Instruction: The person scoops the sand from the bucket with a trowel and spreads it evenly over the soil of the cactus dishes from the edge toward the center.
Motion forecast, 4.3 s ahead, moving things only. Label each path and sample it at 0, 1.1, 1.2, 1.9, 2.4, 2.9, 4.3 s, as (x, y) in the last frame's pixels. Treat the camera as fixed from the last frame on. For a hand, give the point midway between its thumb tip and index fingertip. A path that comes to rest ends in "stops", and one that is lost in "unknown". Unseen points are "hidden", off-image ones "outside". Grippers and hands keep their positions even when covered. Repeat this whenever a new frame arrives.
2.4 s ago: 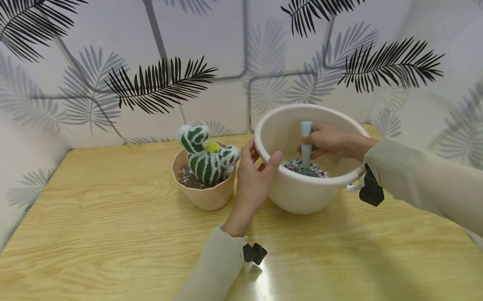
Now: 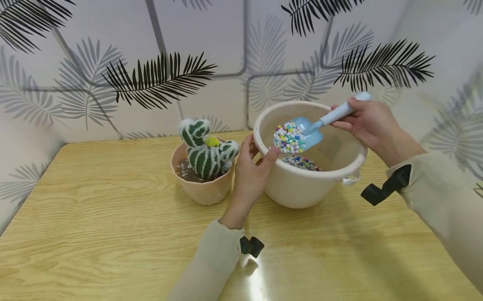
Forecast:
light blue trowel: (318, 125) (326, 121) (324, 122) (315, 120) (313, 118) (305, 121) (291, 128)
left hand: (266, 140) (264, 147) (263, 147) (266, 156) (277, 161) (261, 173) (177, 156)
right hand: (338, 103) (351, 104) (349, 105) (342, 103) (340, 102) (332, 105) (318, 110)

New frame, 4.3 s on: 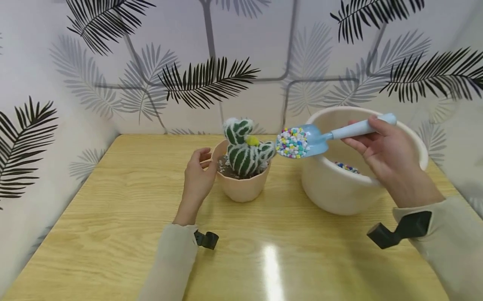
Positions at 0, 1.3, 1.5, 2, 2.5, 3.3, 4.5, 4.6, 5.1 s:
light blue trowel: (331, 135) (322, 145) (318, 147) (307, 152) (293, 162) (272, 164) (263, 176) (262, 176) (263, 171)
peach pot with cactus: (242, 167) (239, 169) (237, 170) (232, 172) (222, 176) (212, 176) (207, 178) (208, 177) (213, 172)
left hand: (217, 154) (216, 153) (214, 155) (209, 157) (201, 157) (191, 157) (192, 169) (194, 170) (198, 167)
right hand: (362, 120) (359, 131) (355, 132) (344, 137) (327, 147) (305, 149) (292, 161) stops

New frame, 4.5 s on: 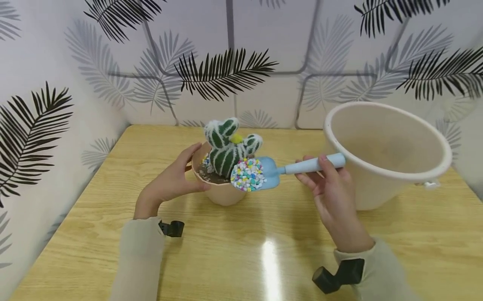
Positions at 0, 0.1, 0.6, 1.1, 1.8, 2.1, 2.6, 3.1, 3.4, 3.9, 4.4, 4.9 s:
light blue trowel: (284, 170) (283, 170) (283, 165) (292, 160) (294, 161) (295, 161) (297, 164) (296, 161) (296, 160) (296, 158) stops
peach pot with cactus: (224, 171) (225, 170) (230, 165) (234, 164) (237, 164) (238, 164) (239, 166) stops
left hand: (209, 162) (211, 162) (215, 160) (221, 160) (225, 159) (227, 158) (226, 161) (230, 160) (229, 160) (223, 159) stops
right hand: (314, 155) (314, 155) (310, 153) (319, 148) (322, 148) (323, 150) (326, 152) (328, 147) (327, 148) (326, 145) stops

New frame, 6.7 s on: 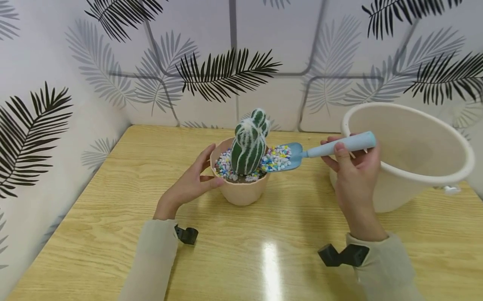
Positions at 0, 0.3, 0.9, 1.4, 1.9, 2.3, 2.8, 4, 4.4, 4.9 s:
left hand: (224, 159) (225, 160) (228, 158) (228, 161) (227, 163) (230, 163) (231, 164) stops

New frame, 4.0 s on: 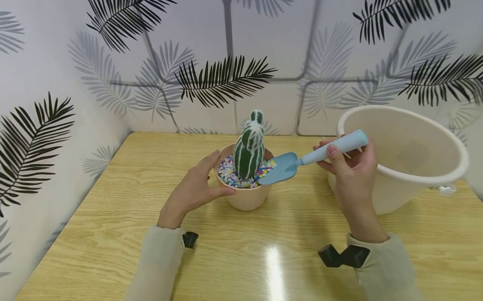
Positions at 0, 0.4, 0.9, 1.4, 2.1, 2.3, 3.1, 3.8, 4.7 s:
left hand: (230, 169) (232, 170) (232, 170) (231, 172) (231, 176) (231, 181) (233, 171) stops

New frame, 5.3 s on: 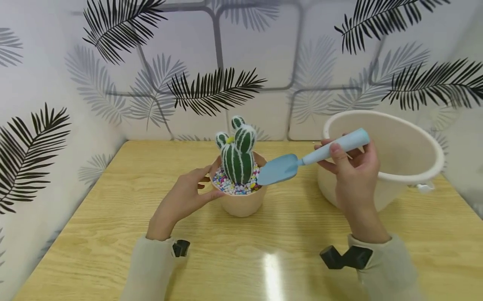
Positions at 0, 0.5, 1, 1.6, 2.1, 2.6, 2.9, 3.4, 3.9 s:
light blue trowel: (303, 161) (314, 154) (341, 142) (375, 135) (391, 133) (393, 133) (390, 142) (381, 154) hidden
right hand: (329, 141) (345, 133) (377, 123) (415, 121) (433, 120) (437, 115) (421, 120) (388, 133) unknown

